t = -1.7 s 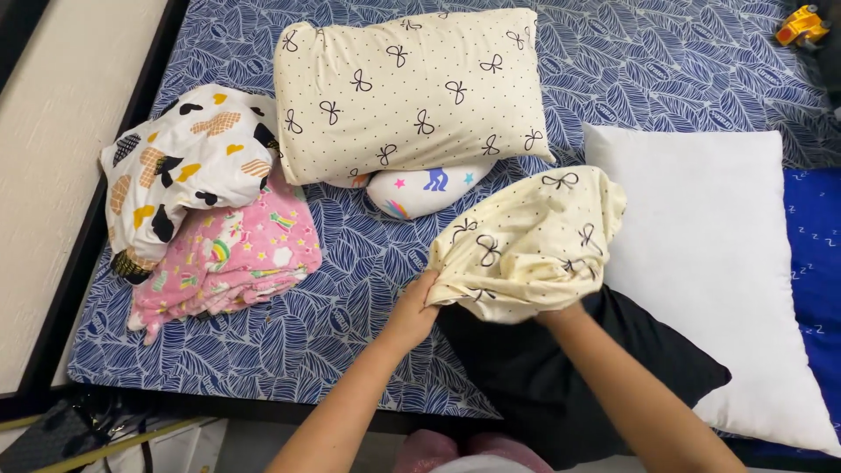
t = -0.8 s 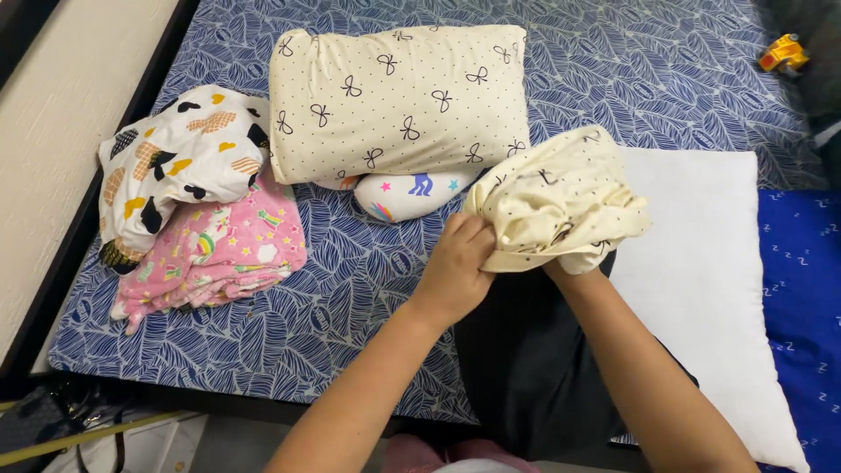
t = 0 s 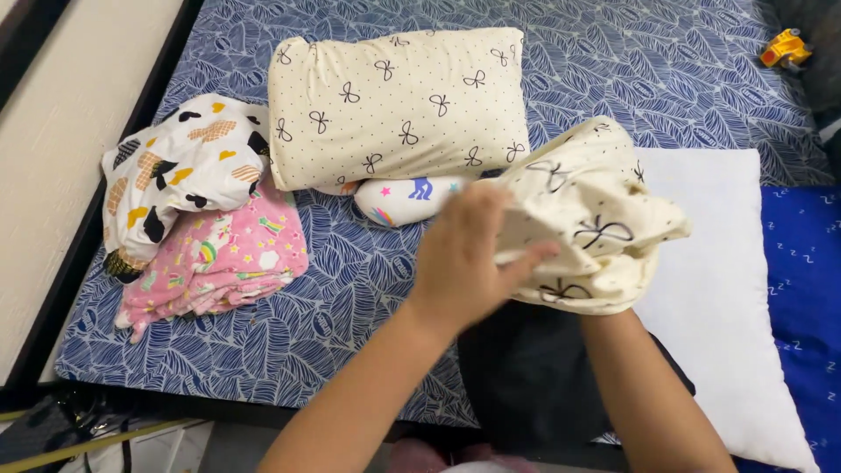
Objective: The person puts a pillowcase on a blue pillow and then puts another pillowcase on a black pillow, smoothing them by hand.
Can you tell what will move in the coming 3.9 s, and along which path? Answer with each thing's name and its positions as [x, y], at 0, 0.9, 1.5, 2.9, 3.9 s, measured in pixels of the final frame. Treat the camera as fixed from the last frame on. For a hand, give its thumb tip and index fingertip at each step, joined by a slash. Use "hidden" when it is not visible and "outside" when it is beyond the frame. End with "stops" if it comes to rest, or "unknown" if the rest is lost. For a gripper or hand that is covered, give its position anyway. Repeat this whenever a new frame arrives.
cream bow-print pillowcase: [585, 221] [534, 233] [582, 217] [514, 200] [355, 243]
black pillow: [539, 365] [546, 372] [520, 334] [462, 337] [402, 333]
left hand: [553, 267]/[521, 219] [547, 320]/[553, 306] [481, 243]/[461, 207] [444, 279]/[423, 246] [289, 298]/[289, 280]
right hand: [558, 185]/[551, 166] [528, 222]/[520, 207] [595, 182]/[583, 162] [534, 134]/[518, 119] [418, 241]/[421, 250]

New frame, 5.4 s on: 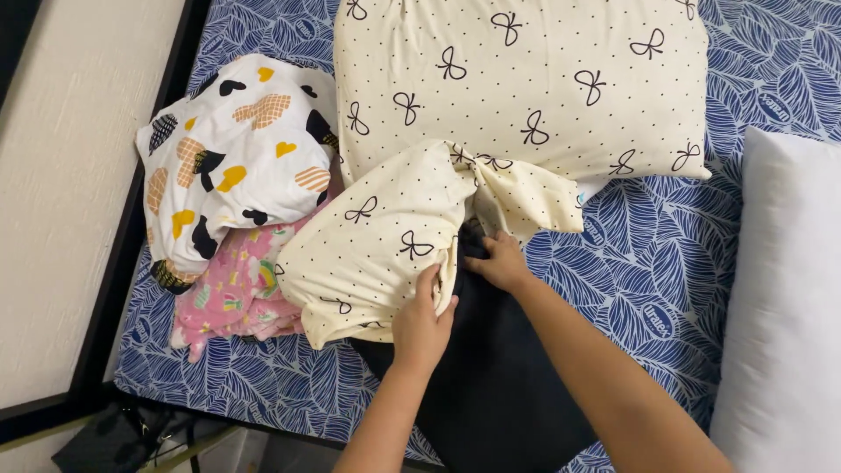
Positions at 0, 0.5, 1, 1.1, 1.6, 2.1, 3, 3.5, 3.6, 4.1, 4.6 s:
cream bow-print pillowcase: [394, 236] [453, 243] [711, 227] outside [466, 282] [464, 282] [470, 299] [458, 306] [451, 296] [448, 295] [508, 241]
black pillow: [480, 361] outside outside outside [744, 454] [727, 419] [727, 419] [727, 419] [711, 414] [671, 401] [681, 386]
left hand: [455, 302]/[435, 281] [448, 313]/[400, 274] [577, 315]/[556, 270] [584, 315]/[559, 268] [483, 378]/[472, 347] [453, 347]/[440, 330] [344, 312]/[340, 310] [527, 389]/[503, 378] [495, 365]/[485, 357] [487, 378]/[474, 365] [581, 380]/[570, 390]
right hand: [467, 264]/[481, 249] [461, 347]/[467, 308] [634, 410]/[651, 371] [689, 466]/[716, 435] [550, 409]/[532, 396] [502, 346]/[504, 330] [540, 366]/[529, 358] [519, 385]/[499, 352] [523, 378]/[494, 350] [454, 330]/[428, 316] [483, 306]/[462, 288]

